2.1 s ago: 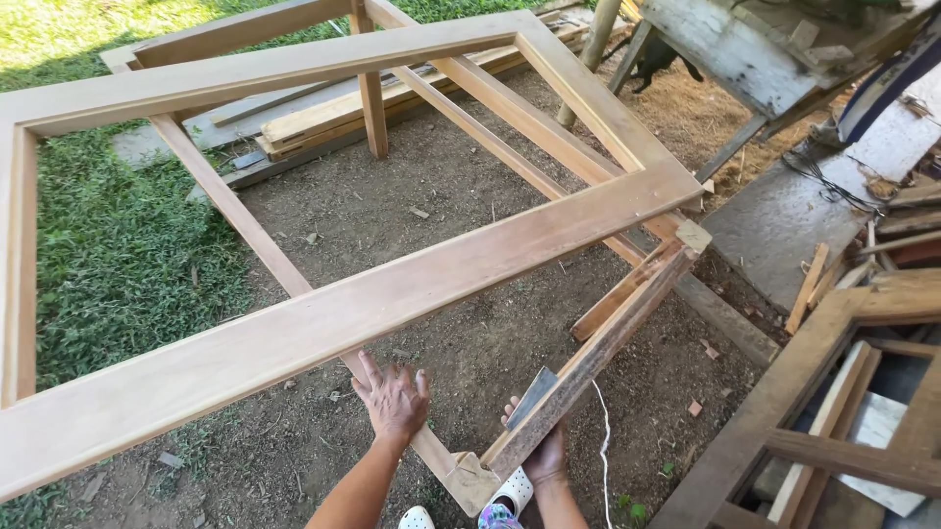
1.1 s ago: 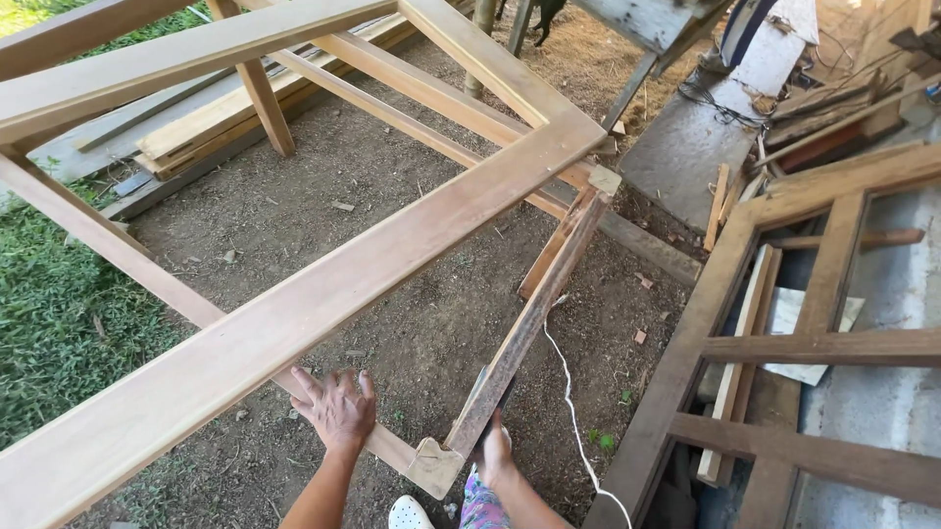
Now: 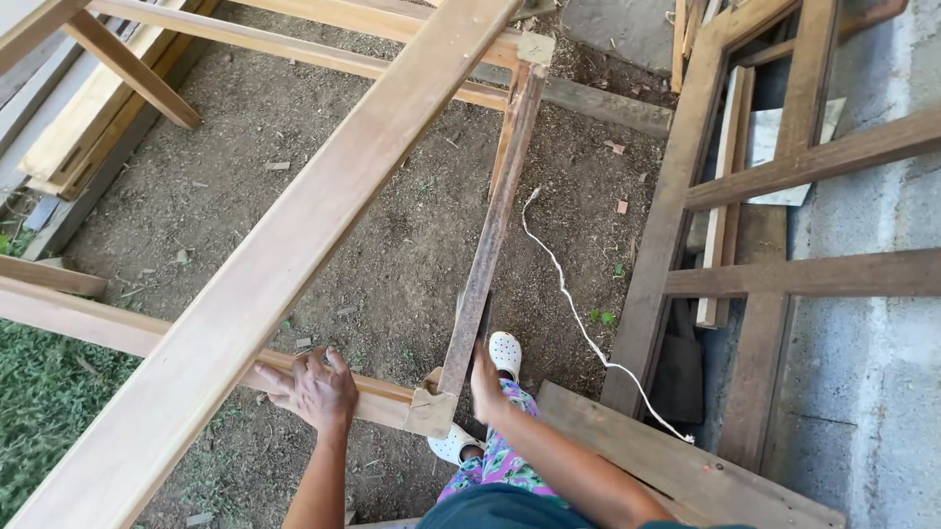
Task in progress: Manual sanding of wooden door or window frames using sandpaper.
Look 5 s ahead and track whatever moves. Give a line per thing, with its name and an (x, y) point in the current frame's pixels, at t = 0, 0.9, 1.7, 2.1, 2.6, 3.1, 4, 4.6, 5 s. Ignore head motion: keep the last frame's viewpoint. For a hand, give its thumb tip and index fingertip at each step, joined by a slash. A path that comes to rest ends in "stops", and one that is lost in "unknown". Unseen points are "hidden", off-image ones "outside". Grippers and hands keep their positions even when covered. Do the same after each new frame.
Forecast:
dark gray folded sandpaper: (484, 326) (487, 326) (533, 157) (487, 312) (489, 305) (481, 344) (491, 333) (486, 338) (511, 285)
right hand: (483, 334)/(471, 329) (486, 335)/(474, 330) (524, 164)/(512, 177) (488, 322)/(471, 327) (488, 311)/(473, 317) (475, 352)/(458, 354) (492, 339)/(478, 342) (485, 350)/(471, 350) (513, 294)/(501, 293)

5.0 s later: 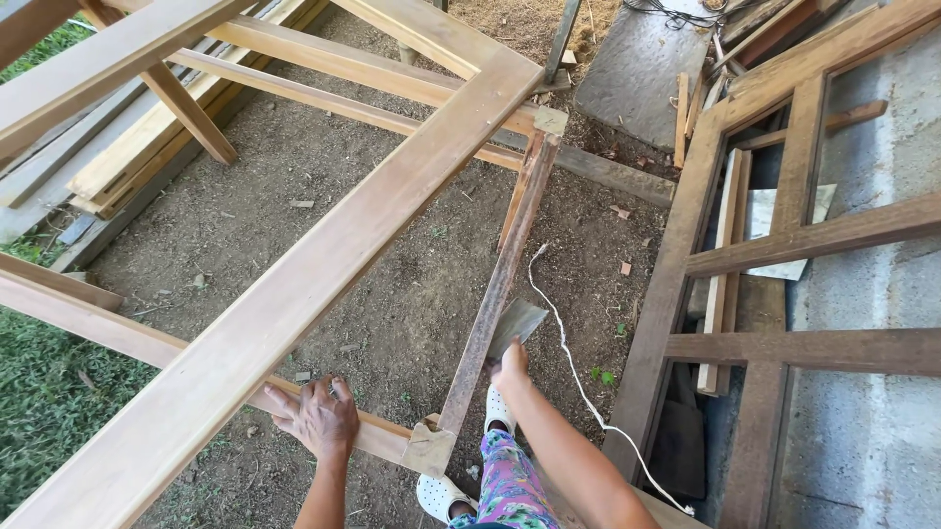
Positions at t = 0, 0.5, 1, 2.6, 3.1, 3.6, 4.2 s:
dark gray folded sandpaper: (516, 328) (502, 325) (463, 387) (468, 370) (499, 261) (452, 376) (446, 379)
right hand: (518, 336)/(506, 335) (498, 336)/(489, 330) (470, 398)/(456, 391) (493, 342)/(452, 364) (523, 244)/(496, 258) (488, 363)/(450, 368) (480, 373)/(444, 377)

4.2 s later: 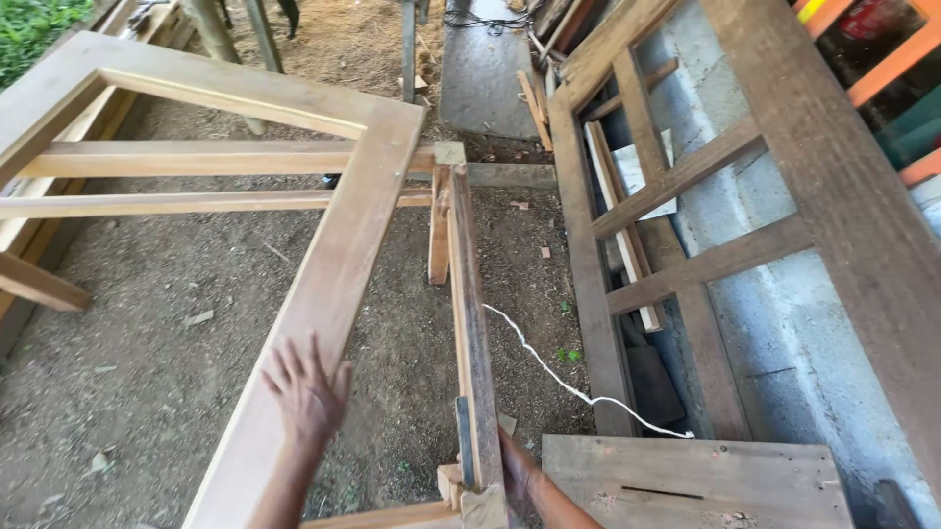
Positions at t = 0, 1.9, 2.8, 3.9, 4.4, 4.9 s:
dark gray folded sandpaper: (466, 438) (483, 424) (489, 239) (490, 327) (476, 222) (495, 350)
left hand: (347, 361)/(311, 333) (361, 335)/(330, 298) (362, 343)/(334, 301) (358, 326)/(322, 288) stops
right hand: (495, 416)/(462, 436) (512, 426)/(489, 436) (490, 245)/(473, 257) (490, 336)/(475, 342) (477, 230)/(465, 236) (497, 364)/(482, 366)

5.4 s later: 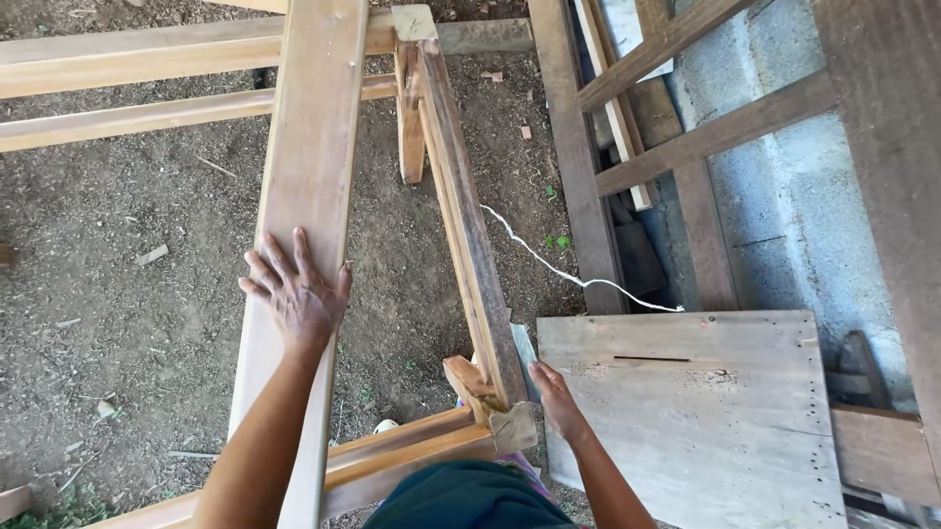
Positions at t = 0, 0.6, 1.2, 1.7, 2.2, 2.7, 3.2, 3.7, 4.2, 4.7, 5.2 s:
dark gray folded sandpaper: (523, 353) (469, 172) (527, 363) (515, 336) (480, 175) (500, 227) (527, 367) (504, 315) (451, 163) (456, 126) (487, 340)
left hand: (347, 268)/(292, 231) (341, 275)/(287, 236) (345, 273)/(293, 231) (345, 270)/(286, 233) (341, 273)/(281, 235) (339, 274)/(279, 235) (337, 272)/(276, 232) (342, 217)/(268, 182) (346, 213)/(275, 175) (349, 213)/(278, 176) (360, 210)/(292, 172)
right hand: (531, 363)/(529, 357) (470, 175)/(463, 170) (538, 358)/(513, 340) (522, 352)/(511, 327) (497, 176)/(475, 169) (520, 238)/(492, 223) (543, 384)/(523, 358) (512, 315)/(492, 298) (459, 146)/(432, 154) (462, 114)/(428, 123) (513, 317)/(482, 325)

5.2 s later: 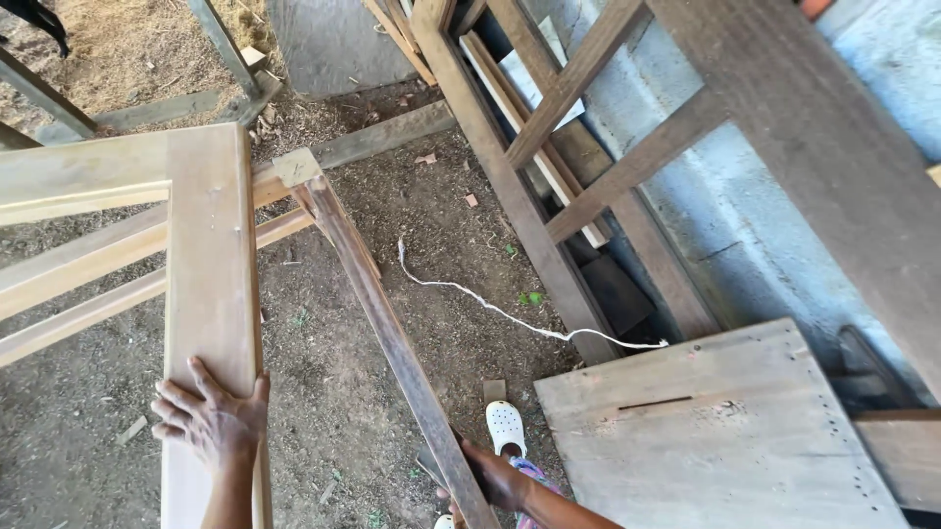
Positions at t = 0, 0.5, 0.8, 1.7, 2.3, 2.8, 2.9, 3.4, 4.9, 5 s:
dark gray folded sandpaper: (438, 466) (431, 442) (383, 358) (374, 273) (470, 449) (435, 407) (413, 380) (348, 230) (462, 449) (460, 445)
right hand: (459, 432)/(431, 448) (451, 421)/(424, 439) (402, 336)/(371, 355) (378, 260)/(353, 273) (479, 438)/(457, 449) (447, 398)/(420, 411) (428, 366)/(400, 381) (351, 218)/(326, 232) (463, 464)/(458, 432) (458, 464)/(453, 427)

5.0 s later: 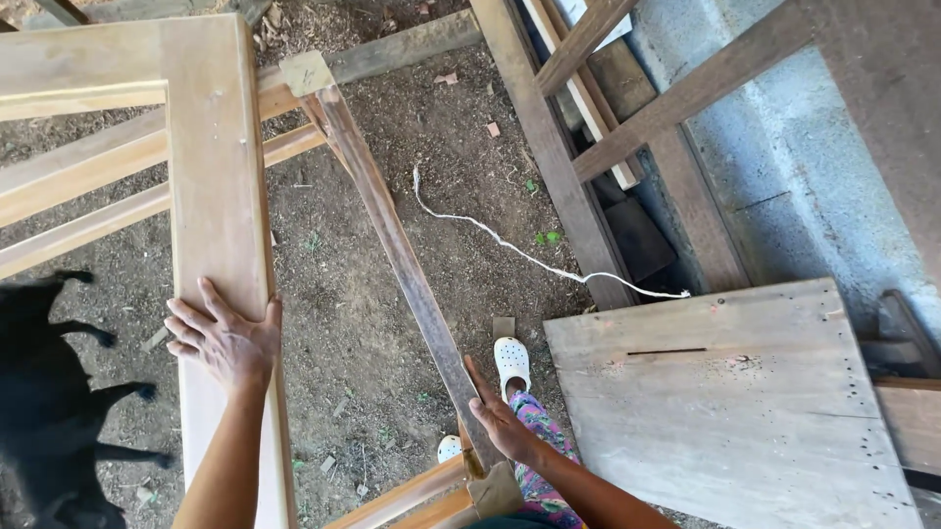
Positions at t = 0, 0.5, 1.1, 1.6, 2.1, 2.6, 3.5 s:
dark gray folded sandpaper: (473, 378) (388, 203) (354, 128) (440, 303) (486, 389) (457, 329) (430, 278)
right hand: (470, 396)/(467, 359) (397, 205)/(386, 185) (355, 117)/(346, 111) (440, 304)/(428, 286) (493, 399)/(478, 397) (461, 333)/(445, 337) (436, 296)/(430, 285)

